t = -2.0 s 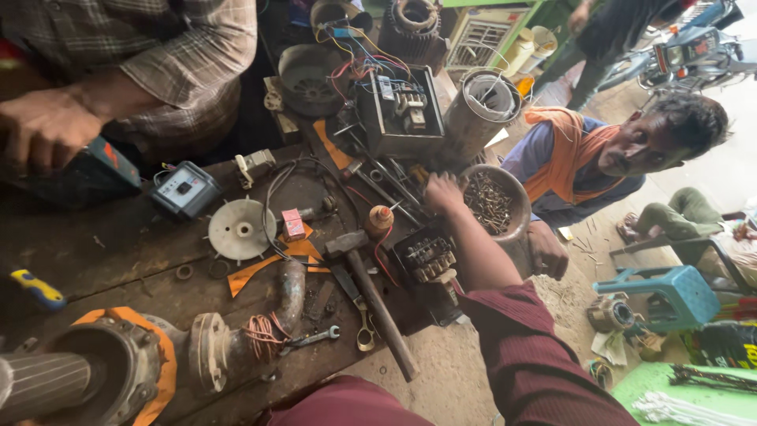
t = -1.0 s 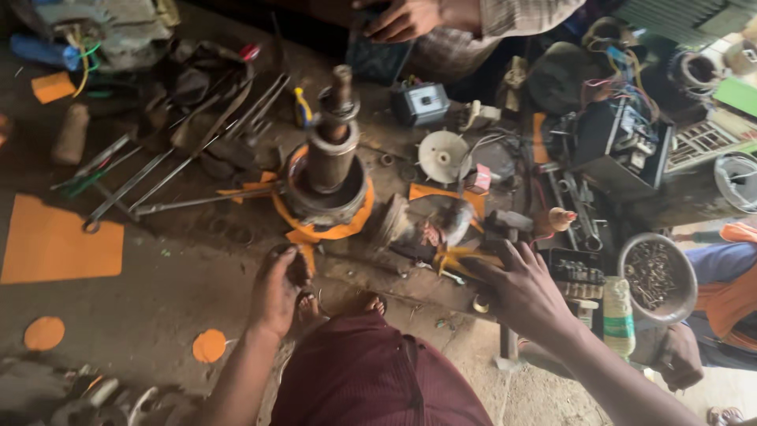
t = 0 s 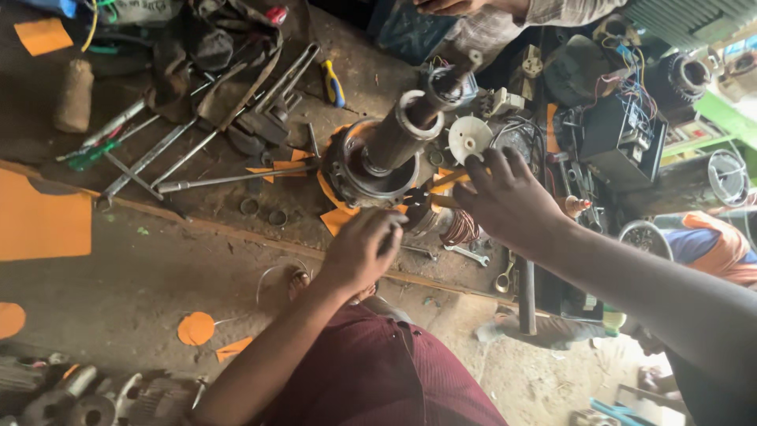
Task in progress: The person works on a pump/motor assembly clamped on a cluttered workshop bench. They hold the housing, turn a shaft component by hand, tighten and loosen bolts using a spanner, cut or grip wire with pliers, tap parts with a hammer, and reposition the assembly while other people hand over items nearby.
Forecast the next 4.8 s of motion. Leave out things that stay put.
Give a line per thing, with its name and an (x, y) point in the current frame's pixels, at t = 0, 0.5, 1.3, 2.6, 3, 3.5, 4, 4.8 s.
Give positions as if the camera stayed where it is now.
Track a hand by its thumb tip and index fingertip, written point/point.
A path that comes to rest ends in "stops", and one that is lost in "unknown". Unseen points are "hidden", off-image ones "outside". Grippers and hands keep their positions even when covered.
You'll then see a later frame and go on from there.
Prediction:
yellow-handled pliers: (438, 194) (452, 188) (485, 191) (401, 249) (399, 245) (408, 245) (387, 250) (402, 242)
left hand: (396, 232)/(398, 219) (456, 232)/(447, 194) (465, 220)/(477, 190) (403, 239)/(403, 238) (398, 234)/(390, 234) (401, 241)/(386, 239) (384, 234)/(377, 233) (397, 232)/(378, 227)
right hand: (481, 208)/(463, 185) (477, 218)/(460, 198) (492, 227)/(475, 191) (424, 277)/(402, 264) (412, 267)/(383, 276) (427, 275)/(393, 272) (395, 282)/(365, 268) (429, 270)/(388, 271)

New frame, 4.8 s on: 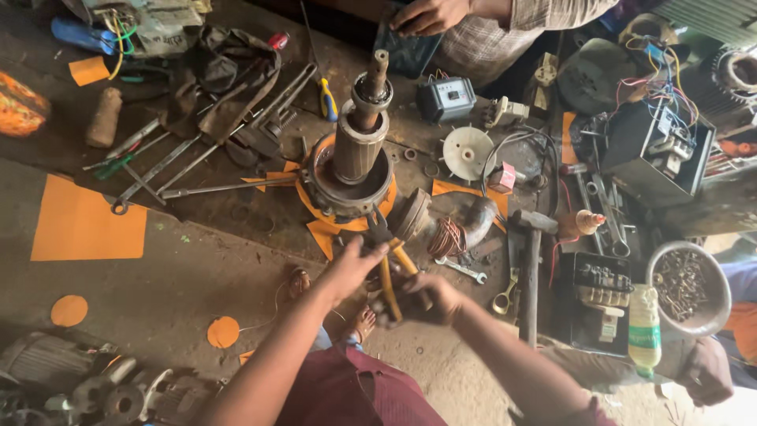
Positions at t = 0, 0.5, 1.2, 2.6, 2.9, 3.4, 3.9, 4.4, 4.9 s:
yellow-handled pliers: (389, 254) (356, 254) (357, 251) (359, 252) (378, 259) (341, 259) (398, 257) (374, 266) (335, 258)
left hand: (385, 245)/(372, 239) (360, 237)/(356, 233) (359, 238)/(353, 230) (374, 251)/(371, 251) (395, 253)/(394, 254) (367, 258)/(366, 263) (408, 245)/(413, 251) (389, 255)/(390, 260) (365, 256)/(358, 261)
right hand: (409, 284)/(371, 284) (350, 290)/(328, 276) (355, 274)/(332, 278) (357, 285)/(330, 275) (389, 294)/(361, 282) (343, 294)/(316, 290) (415, 278)/(389, 284) (378, 292)/(351, 296) (321, 289)/(307, 279)

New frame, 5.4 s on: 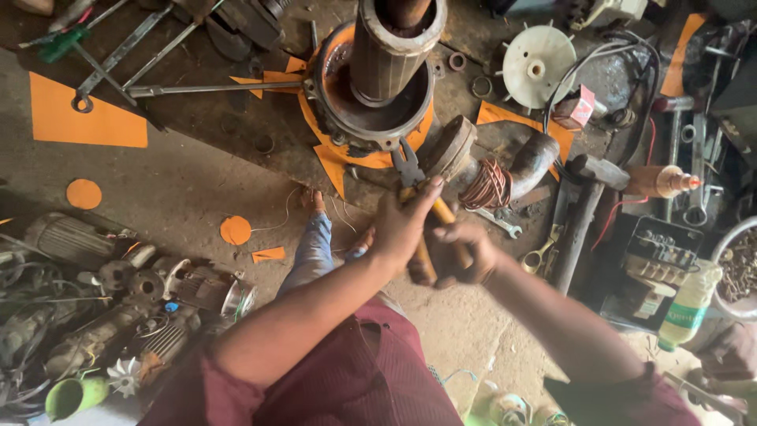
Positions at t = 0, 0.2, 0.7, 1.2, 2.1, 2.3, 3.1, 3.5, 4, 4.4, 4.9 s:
yellow-handled pliers: (421, 205) (366, 201) (428, 200) (366, 203) (413, 203) (418, 204) (420, 203) (352, 192) (415, 203) (363, 202) (387, 204)
left hand: (437, 189)/(433, 194) (391, 190)/(378, 193) (433, 185)/(434, 185) (393, 190)/(388, 201) (419, 172)/(432, 191) (420, 180)/(429, 193) (418, 197)/(438, 200) (372, 208)/(367, 223) (432, 205)/(440, 215) (381, 214)/(381, 225) (410, 213)/(411, 222)
right hand: (438, 235)/(403, 231) (343, 231)/(322, 227) (446, 237)/(414, 244) (349, 244)/(324, 221) (424, 235)/(385, 235) (437, 232)/(398, 244) (439, 243)/(399, 250) (315, 239)/(285, 235) (429, 250)/(399, 259) (332, 251)/(308, 233) (372, 250)/(339, 249)

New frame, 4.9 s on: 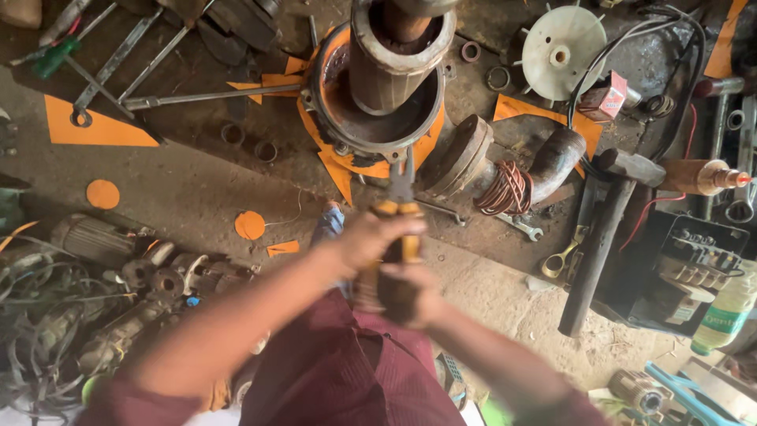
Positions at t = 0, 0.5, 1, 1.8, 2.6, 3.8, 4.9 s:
yellow-handled pliers: (396, 217) (432, 216) (343, 196) (363, 209) (573, 261) (592, 233) (592, 233)
long steel ring spanner: (435, 207) (435, 207) (435, 207) (435, 207) (435, 207) (413, 258) (439, 189)
left hand: (422, 221)/(423, 229) (450, 210)/(464, 216) (367, 215)/(366, 228) (392, 226)/(387, 237) (377, 217)/(375, 206) (384, 228)/(399, 212) (392, 157)/(385, 119)
right hand: (383, 260)/(349, 257) (451, 257)/(414, 252) (301, 241)/(278, 225) (344, 259)/(320, 255) (545, 292)/(564, 267) (442, 285)/(429, 280) (450, 200)/(449, 216)

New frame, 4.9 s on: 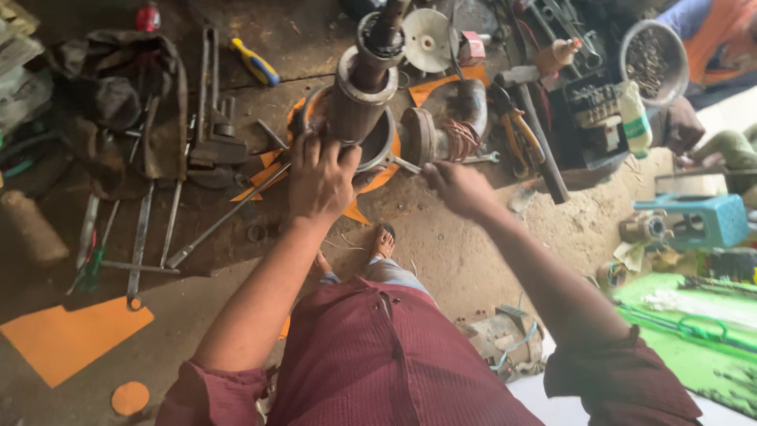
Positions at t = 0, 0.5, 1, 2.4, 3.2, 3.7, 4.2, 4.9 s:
long steel ring spanner: (414, 169) (422, 187) (397, 201) (412, 182) (418, 192) (421, 197) (422, 210) (415, 215)
left hand: (374, 168)/(353, 148) (382, 171)/(356, 148) (382, 171)/(353, 149) (377, 159)/(350, 150) (477, 245)/(441, 231) (467, 249)/(448, 236) (455, 254)/(449, 249) (438, 268)/(430, 270)
right hand: (426, 171)/(431, 184) (438, 191)/(426, 206) (405, 213)/(392, 223) (418, 191)/(423, 197) (426, 164)/(429, 117) (437, 119)/(437, 120) (441, 131)/(442, 130) (451, 128)/(454, 126)

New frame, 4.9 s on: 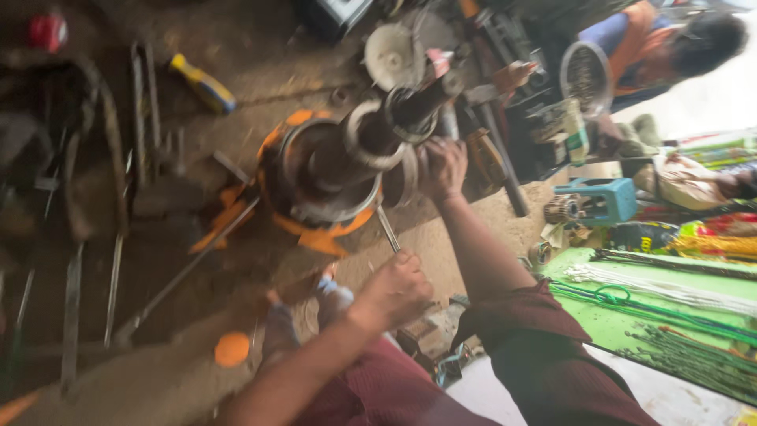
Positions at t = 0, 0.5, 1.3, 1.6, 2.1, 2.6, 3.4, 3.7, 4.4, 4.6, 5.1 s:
long steel ring spanner: (395, 245) (378, 235) (372, 238) (373, 241) (392, 226) (385, 217) (409, 220) (418, 223) (420, 231) (418, 231) (381, 229)
left hand: (421, 295)/(412, 297) (396, 281)/(385, 278) (404, 283)/(390, 277) (409, 280)/(390, 280) (440, 253)/(415, 256) (432, 243)/(419, 241) (450, 254)/(437, 261) (451, 257)/(441, 268) (446, 270)/(435, 279) (443, 269)/(432, 279) (426, 278)/(401, 280)
right hand: (419, 148)/(421, 145) (406, 143)/(408, 143) (394, 140)/(398, 144) (392, 140)/(396, 142) (392, 138)/(395, 139) (395, 140)/(397, 140) (409, 135)/(412, 138) (419, 137)/(421, 135) (421, 143)/(425, 140) (420, 142)/(425, 140) (404, 144)/(407, 143)

